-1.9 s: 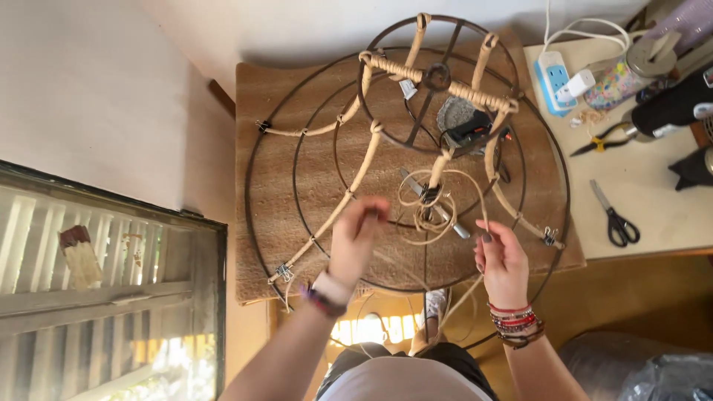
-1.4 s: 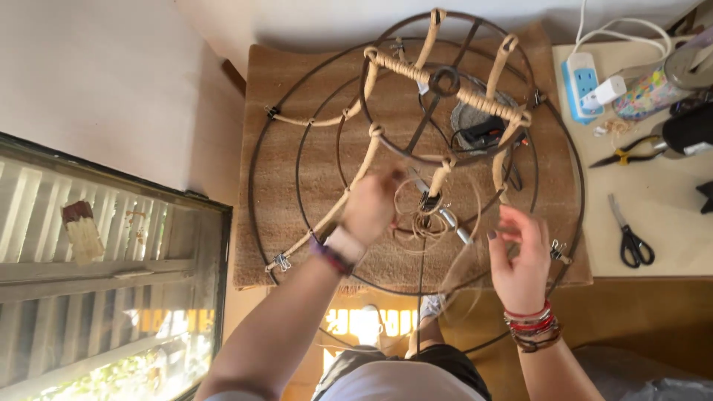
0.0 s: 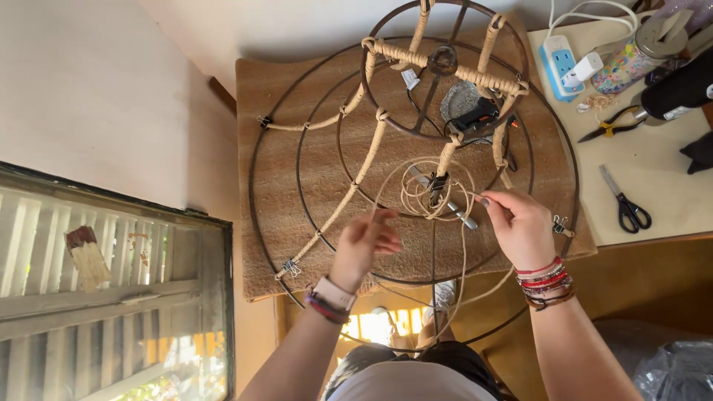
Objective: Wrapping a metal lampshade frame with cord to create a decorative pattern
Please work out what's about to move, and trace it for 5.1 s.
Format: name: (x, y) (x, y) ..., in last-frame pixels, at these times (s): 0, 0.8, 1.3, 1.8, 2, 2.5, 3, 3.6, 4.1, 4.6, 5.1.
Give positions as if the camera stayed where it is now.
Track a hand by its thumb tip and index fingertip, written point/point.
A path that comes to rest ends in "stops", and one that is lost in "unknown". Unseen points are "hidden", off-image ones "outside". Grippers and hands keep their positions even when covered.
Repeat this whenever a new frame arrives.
tan cord: (443, 203) (438, 200) (445, 207) (444, 219) (443, 216) (443, 219) (446, 216) (442, 208) (455, 219) stops
left hand: (378, 220)/(393, 215) (421, 212)/(435, 211) (420, 244)/(425, 248) (411, 255)/(440, 247) (398, 258)/(406, 274) (403, 252)/(421, 260) (388, 238)/(407, 259) (369, 212)/(379, 222) (358, 247)/(361, 234) (375, 219)/(380, 219) (470, 315)/(468, 314)
right hand: (484, 199)/(481, 197) (475, 187)/(471, 183) (479, 217)/(475, 207) (419, 317)/(401, 314) (421, 289)/(383, 281) (421, 319)/(422, 323) (416, 226)/(387, 227) (479, 233)/(468, 235) (522, 208)/(509, 218) (511, 219)/(503, 209) (460, 291)/(459, 308)

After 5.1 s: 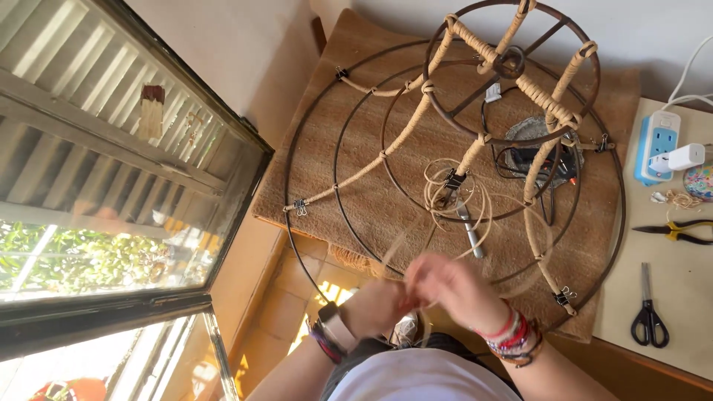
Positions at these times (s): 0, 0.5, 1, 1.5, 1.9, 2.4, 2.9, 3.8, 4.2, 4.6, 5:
tan cord: (457, 216) (446, 221) (448, 218) (445, 209) (446, 211) (448, 214) (442, 217) (436, 215) (432, 217) (433, 216) (446, 220)
left hand: (422, 307)/(422, 307) (396, 288)/(406, 286) (397, 273)/(397, 280) (357, 294)/(378, 296) (385, 276)/(386, 283) (395, 233)/(407, 239) (375, 278)/(383, 292) (382, 286)/(382, 295) (350, 314)/(357, 321) (356, 308)/(345, 311) (362, 266)/(357, 273)
right hand: (422, 279)/(413, 293) (414, 291)/(412, 304) (425, 247)/(413, 234) (403, 253)/(387, 255) (423, 250)/(413, 244) (415, 264)/(408, 250) (402, 284)/(397, 291) (411, 276)/(406, 259) (408, 265)/(391, 256) (413, 272)/(398, 267) (419, 291)/(414, 295)

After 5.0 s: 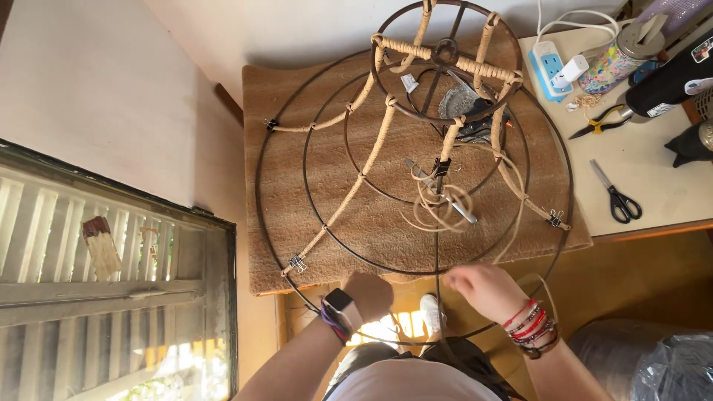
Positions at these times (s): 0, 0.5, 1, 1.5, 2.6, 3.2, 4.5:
left hand: (392, 291)/(390, 301) (423, 203)/(433, 208) (357, 230)/(359, 245) (401, 220)/(408, 229) (379, 217)/(417, 224) (395, 249)/(395, 273) (393, 257)/(412, 258)
right hand: (455, 284)/(452, 290) (450, 270)/(441, 258) (494, 228)/(480, 232) (482, 214)/(484, 196) (424, 297)/(420, 304) (421, 298)/(404, 292) (414, 284)/(398, 291)

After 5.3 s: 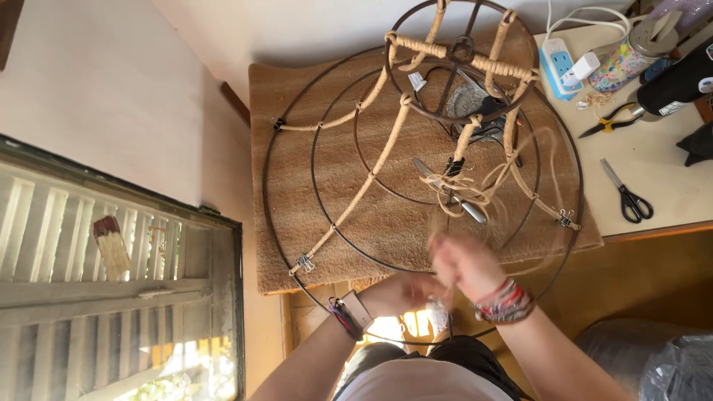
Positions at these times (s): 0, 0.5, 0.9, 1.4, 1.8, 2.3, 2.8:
left hand: (433, 291)/(443, 296) (416, 242)/(439, 248) (414, 255)/(439, 244) (433, 267)/(445, 277) (415, 241)/(436, 256) (438, 208)/(432, 190) (426, 188)/(438, 180)
right hand: (435, 240)/(443, 263) (433, 297)/(437, 314) (433, 285)/(431, 293) (446, 278)/(442, 290) (451, 304)/(441, 311) (474, 242)/(466, 235) (488, 193)/(477, 188)

